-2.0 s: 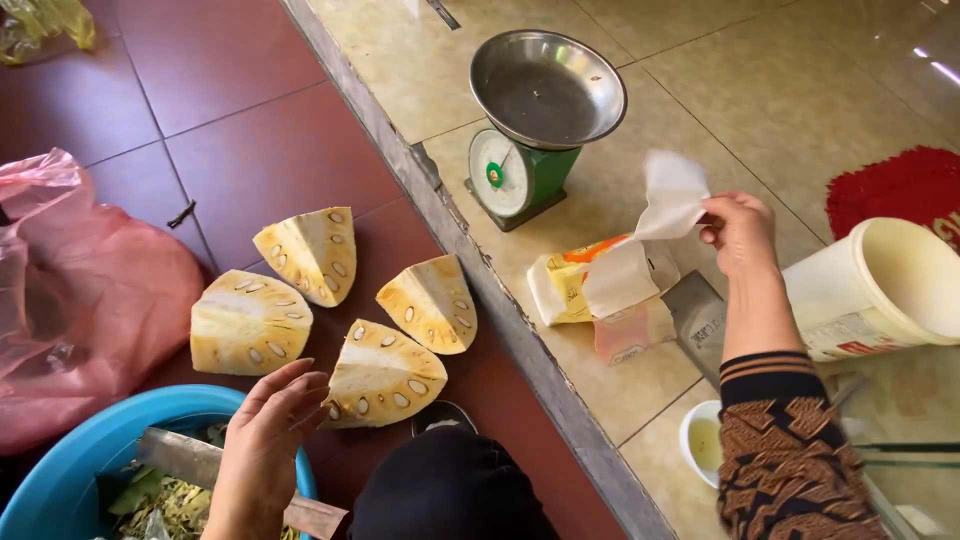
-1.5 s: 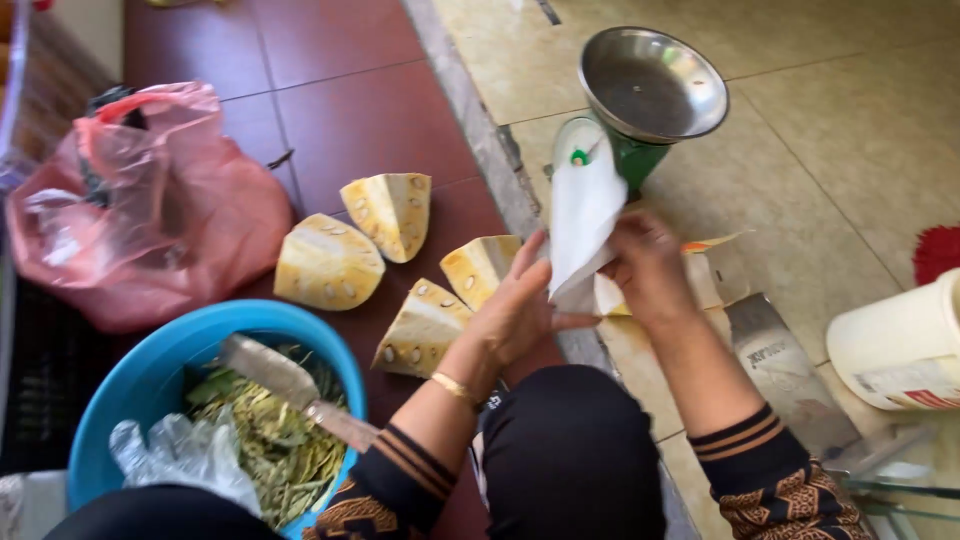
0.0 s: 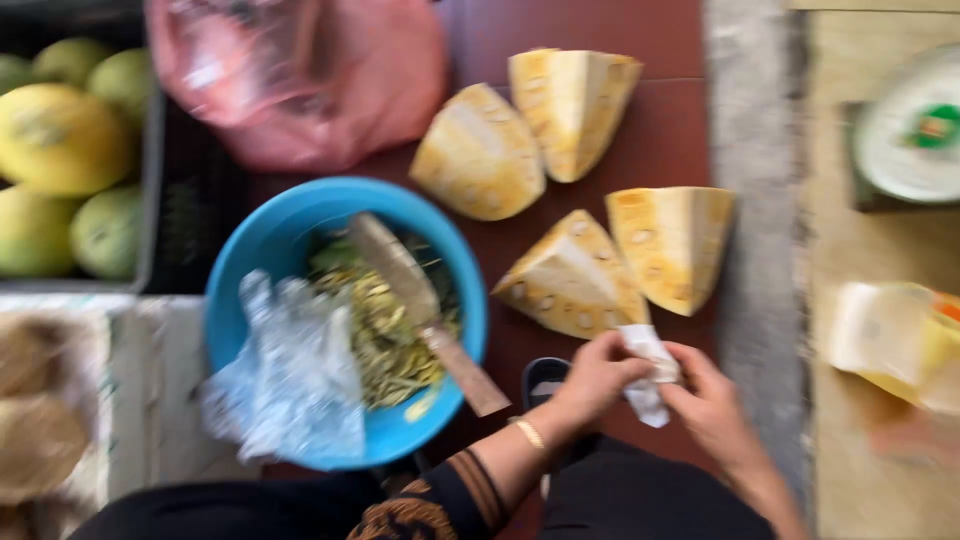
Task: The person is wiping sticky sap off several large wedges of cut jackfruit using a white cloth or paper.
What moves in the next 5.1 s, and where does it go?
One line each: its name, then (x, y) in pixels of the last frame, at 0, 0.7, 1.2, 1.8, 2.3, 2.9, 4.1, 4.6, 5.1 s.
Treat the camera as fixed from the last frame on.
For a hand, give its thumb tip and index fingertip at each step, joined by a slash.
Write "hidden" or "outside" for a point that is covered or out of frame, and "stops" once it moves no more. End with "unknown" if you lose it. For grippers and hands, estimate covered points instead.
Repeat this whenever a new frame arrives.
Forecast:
white paper tissue: (648, 372) (725, 191) (704, 198) (738, 230) (694, 235) (644, 196) (671, 196) (601, 253) (654, 246)
left hand: (649, 368)/(646, 353) (569, 370)/(571, 352) (588, 203)/(595, 194) (603, 182)/(596, 174) (599, 179)/(604, 174) (544, 186)/(555, 160) (578, 267)/(590, 237) (583, 263)/(580, 262) (574, 342)/(584, 337)
right hand: (660, 386)/(656, 350) (755, 197)/(737, 181) (714, 212)/(702, 203) (751, 246)/(747, 226) (713, 239)/(694, 230) (658, 196)/(654, 200) (668, 193)/(667, 153) (638, 249)/(597, 230) (652, 256)/(661, 240)

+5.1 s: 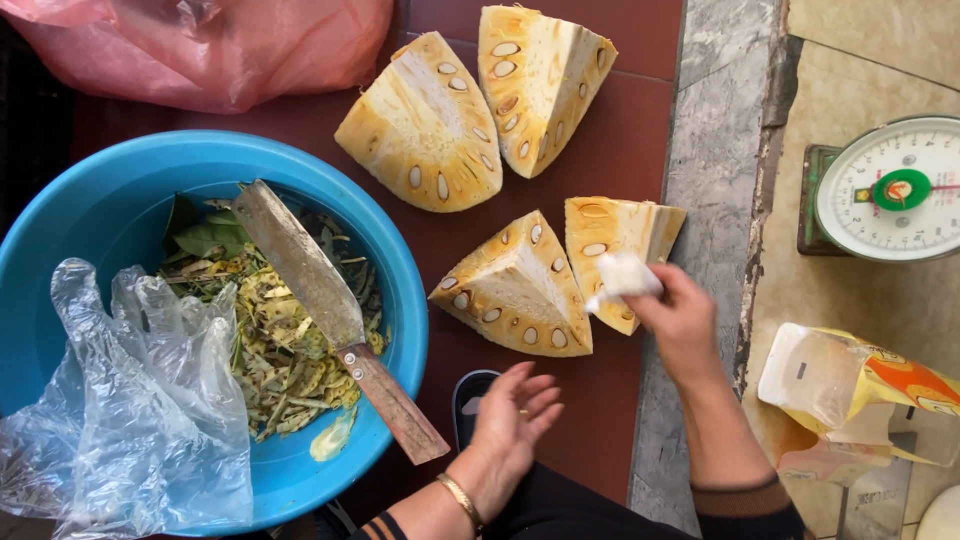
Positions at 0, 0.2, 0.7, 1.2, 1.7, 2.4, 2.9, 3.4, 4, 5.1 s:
white paper tissue: (622, 279) (542, 219) (552, 264) (596, 258) (545, 264) (576, 317) (523, 276) (478, 280) (438, 280) (549, 373)
cut jackfruit wedge: (514, 291) (514, 291) (512, 290) (518, 286) (512, 283) (514, 279) (510, 284) (520, 288) (535, 295) (503, 279)
left hand: (522, 372)/(530, 364) (467, 359)/(472, 355) (456, 315)/(476, 306) (451, 305)/(472, 295) (445, 296)/(463, 285) (454, 283)/(458, 279) (453, 283)/(457, 280) (440, 294)/(465, 277) (447, 300)/(466, 285) (438, 294)/(456, 291)
right hand: (622, 292)/(629, 272) (551, 228)/(545, 220) (565, 277)/(551, 271) (603, 271)/(597, 259) (564, 271)/(548, 267) (590, 326)/(581, 324) (532, 274)/(523, 281) (493, 266)/(483, 282) (438, 266)/(442, 277) (564, 359)/(553, 366)

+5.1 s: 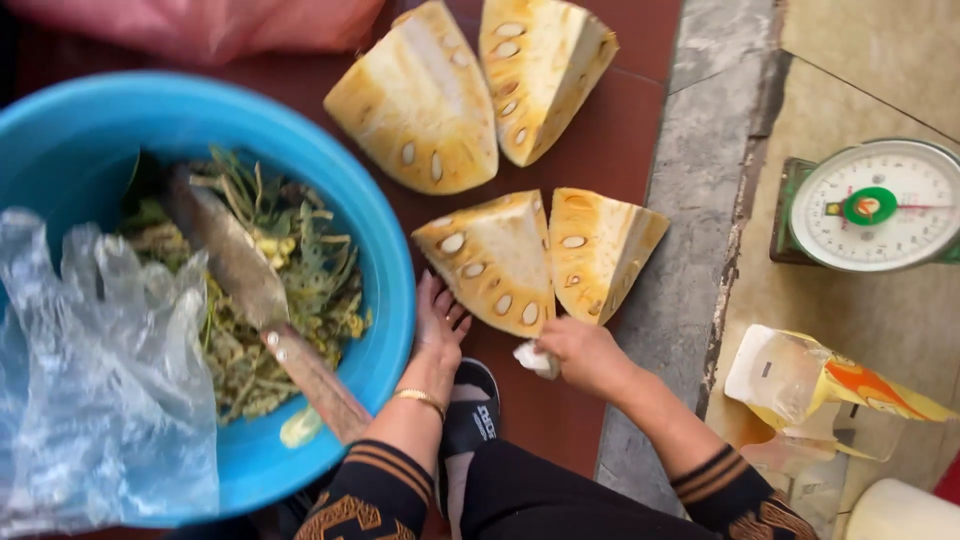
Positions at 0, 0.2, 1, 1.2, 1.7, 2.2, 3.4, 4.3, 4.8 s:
white paper tissue: (535, 359) (600, 259) (575, 316) (537, 241) (638, 333) (607, 334) (604, 325) (644, 245) (639, 276)
left hand: (426, 273)/(442, 272) (438, 275)/(436, 282) (438, 275)/(439, 280) (437, 276)/(438, 281) (541, 355)/(544, 358) (586, 339)/(575, 332) (481, 326)/(484, 318) (493, 333)/(495, 318) (497, 330)/(499, 317)
right hand: (552, 344)/(540, 352) (620, 264)/(606, 255) (594, 320)/(578, 313) (553, 240)/(538, 239) (638, 348)/(652, 318) (600, 362)/(604, 332) (614, 330)/(621, 333) (660, 259)/(655, 257) (642, 287)/(644, 284)

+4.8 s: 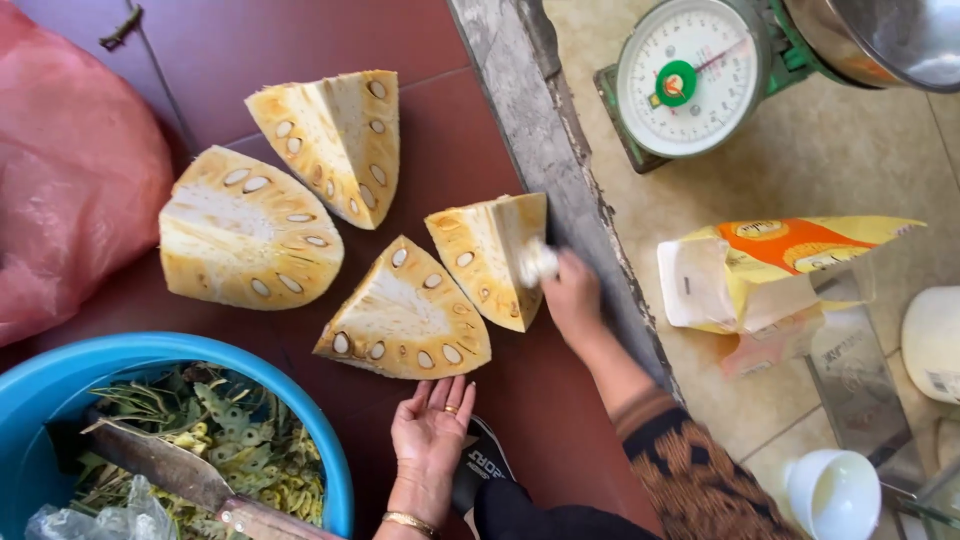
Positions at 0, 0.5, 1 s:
white paper tissue: (537, 262) (543, 288) (374, 56)
left hand: (425, 396)/(425, 380) (449, 409)/(470, 396) (383, 384)/(403, 366)
right hand: (546, 270)/(545, 267) (546, 296)/(554, 288) (368, 73)/(371, 65)

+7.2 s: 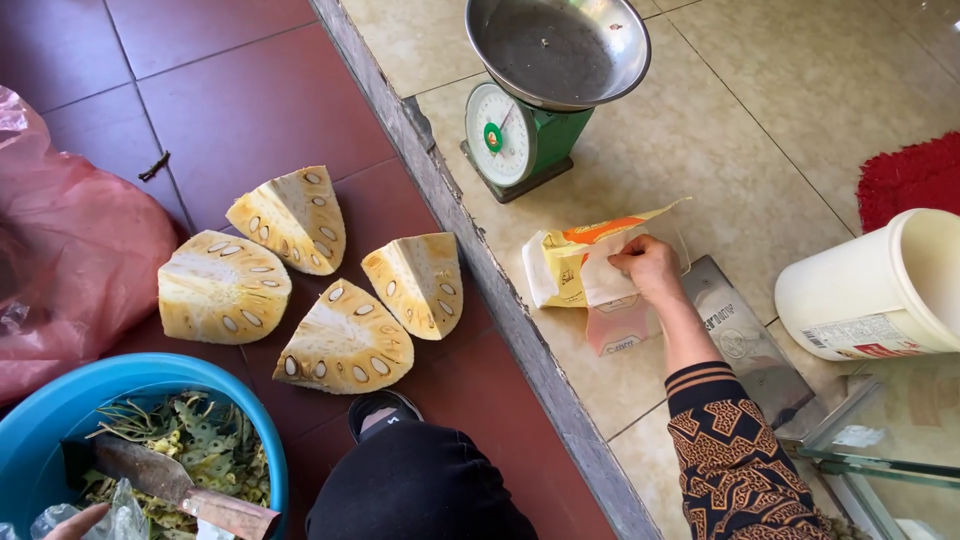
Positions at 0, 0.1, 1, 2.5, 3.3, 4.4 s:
white paper tissue: (609, 274) (610, 273) (402, 247) (281, 255) (206, 257) (165, 267)
cut jackfruit wedge: (222, 288) (222, 288) (222, 288) (222, 288) (228, 289) (202, 289)
right hand: (610, 258)/(621, 254) (620, 256)/(630, 252) (428, 257)/(441, 257) (287, 245)/(275, 239) (219, 253)/(211, 255) (184, 262)/(167, 271)

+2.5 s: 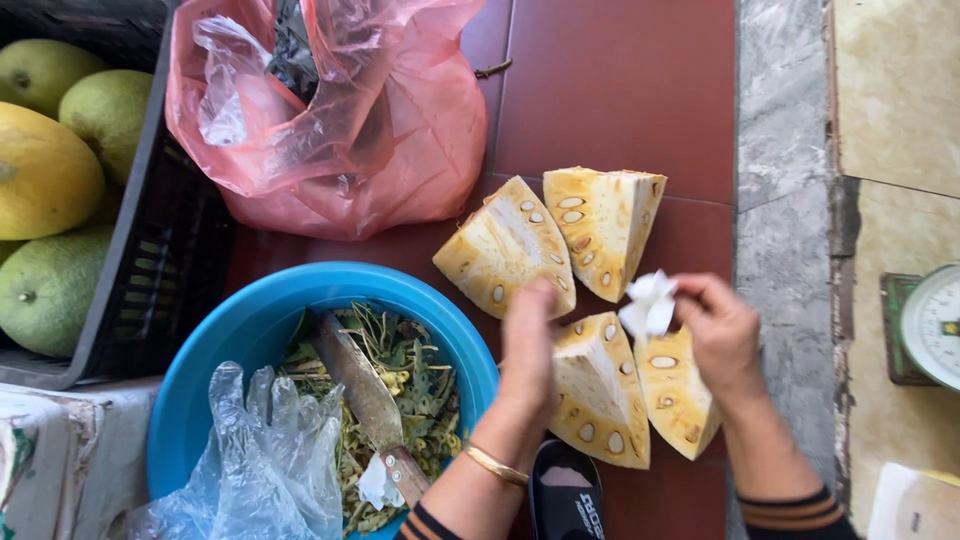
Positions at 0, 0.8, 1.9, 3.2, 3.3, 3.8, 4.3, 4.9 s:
white paper tissue: (650, 305) (514, 212) (500, 218) (563, 215) (560, 220) (553, 223) (484, 194) (482, 218)
cut jackfruit wedge: (506, 251) (512, 256) (497, 247) (506, 246) (505, 246) (502, 245) (486, 244) (482, 236)
left hand: (550, 279)/(556, 281) (442, 253)/(446, 263) (421, 224)/(439, 245) (419, 227)/(449, 235) (419, 228)/(449, 235) (420, 225)/(451, 232) (391, 224)/(438, 224) (382, 227)/(422, 223)
right hand: (664, 299)/(658, 285) (526, 216)/(521, 215) (520, 224)/(501, 225) (569, 223)/(571, 200) (568, 229)/(564, 207) (557, 235)/(542, 216) (505, 197)/(486, 184) (495, 218)/(486, 214)

